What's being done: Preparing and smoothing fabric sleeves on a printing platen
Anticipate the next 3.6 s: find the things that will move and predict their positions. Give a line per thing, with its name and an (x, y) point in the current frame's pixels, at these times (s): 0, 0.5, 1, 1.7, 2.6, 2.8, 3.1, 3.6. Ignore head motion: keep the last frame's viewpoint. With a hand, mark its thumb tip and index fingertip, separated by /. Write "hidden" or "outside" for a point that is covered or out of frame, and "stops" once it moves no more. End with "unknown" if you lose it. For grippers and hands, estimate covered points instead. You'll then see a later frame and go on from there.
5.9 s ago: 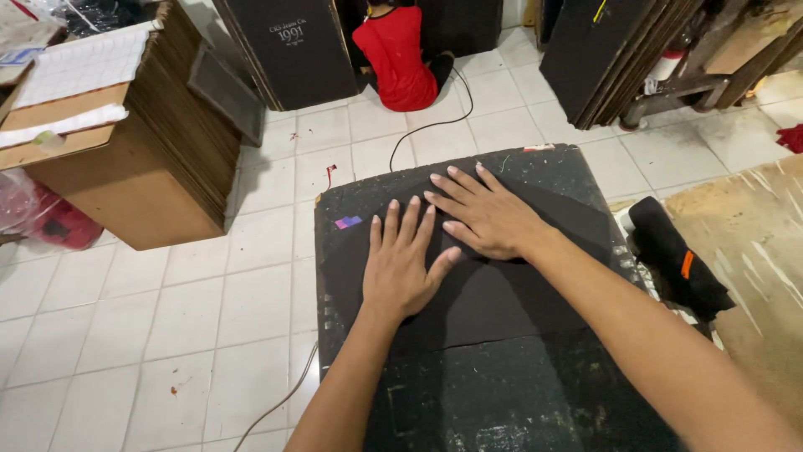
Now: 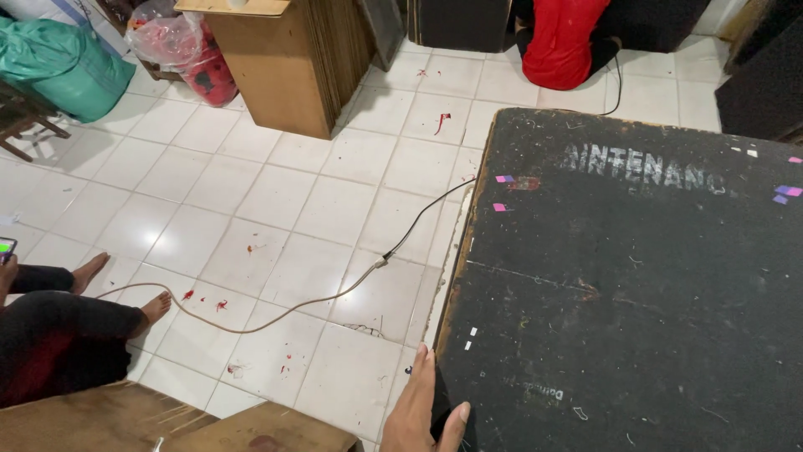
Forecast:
black platen board with white lettering: (640, 295) (634, 306) (640, 306) (656, 311) (647, 323) (655, 322) stops
left hand: (467, 400)/(430, 350) (445, 403)/(411, 352) (467, 337)/(434, 303) (631, 372)/(646, 294) (730, 346)/(676, 269) (734, 345)/(691, 277) (739, 339)/(688, 277) (772, 370)/(712, 306)

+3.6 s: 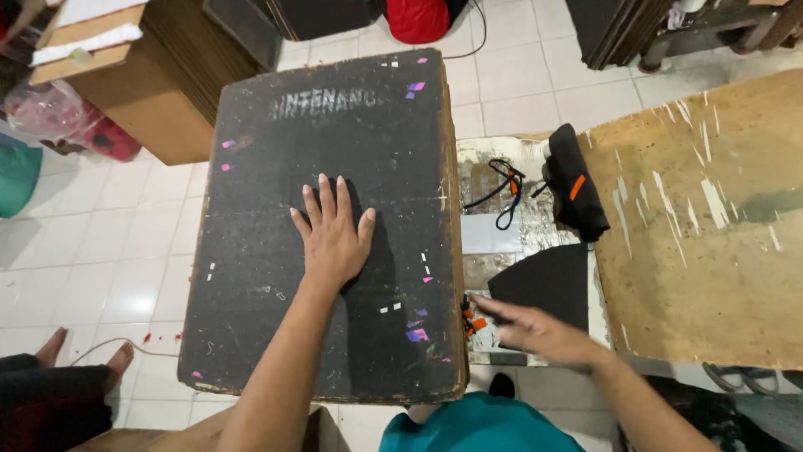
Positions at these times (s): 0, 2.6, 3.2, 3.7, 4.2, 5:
black fabric sleeve piece: (546, 289) hidden (197, 260) (286, 200) (246, 147) (307, 115)
left hand: (370, 212)/(339, 182) (293, 293)/(284, 217) (212, 269)/(195, 277) (113, 215)/(100, 206) (105, 106)/(111, 111) (235, 153)/(240, 145)

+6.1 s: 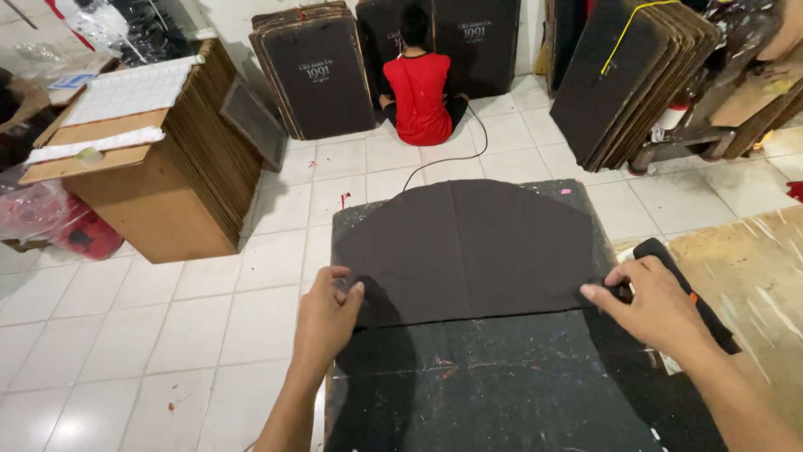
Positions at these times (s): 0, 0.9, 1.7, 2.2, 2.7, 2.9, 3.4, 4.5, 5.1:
black fabric sleeve piece: (464, 255) (467, 260) (466, 270) (465, 278) (478, 276) stops
left hand: (357, 285)/(350, 278) (362, 330)/(366, 330) (363, 343)/(366, 344) (361, 354)/(366, 357) (364, 355)/(367, 356) (370, 355)/(361, 358) (453, 406)/(425, 344) (428, 296)/(407, 252) (415, 338)/(379, 295)
right hand: (591, 283)/(607, 293) (604, 305)/(606, 307) (607, 326)/(609, 332) (610, 342)/(612, 344) (623, 340)/(627, 334) (621, 340)/(625, 338) (472, 390)/(443, 336) (445, 286)/(427, 245) (546, 278)/(548, 231)

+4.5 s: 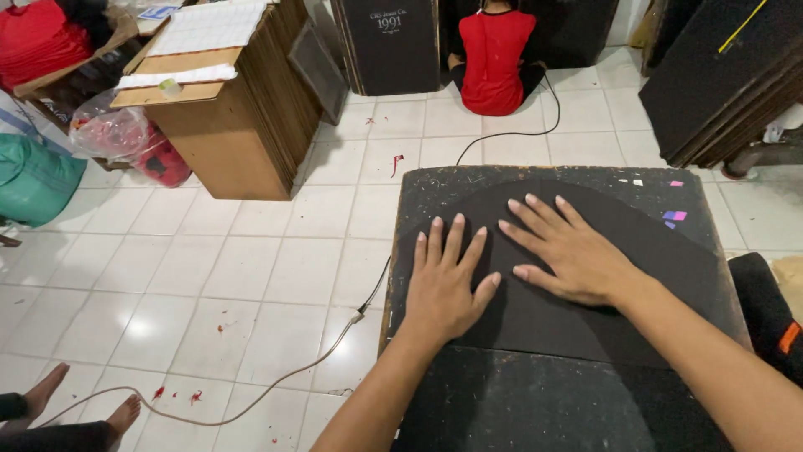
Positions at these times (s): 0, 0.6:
left hand: (498, 282)/(480, 232) (479, 323)/(446, 272)
right hand: (515, 274)/(501, 227) (636, 285)/(646, 233)

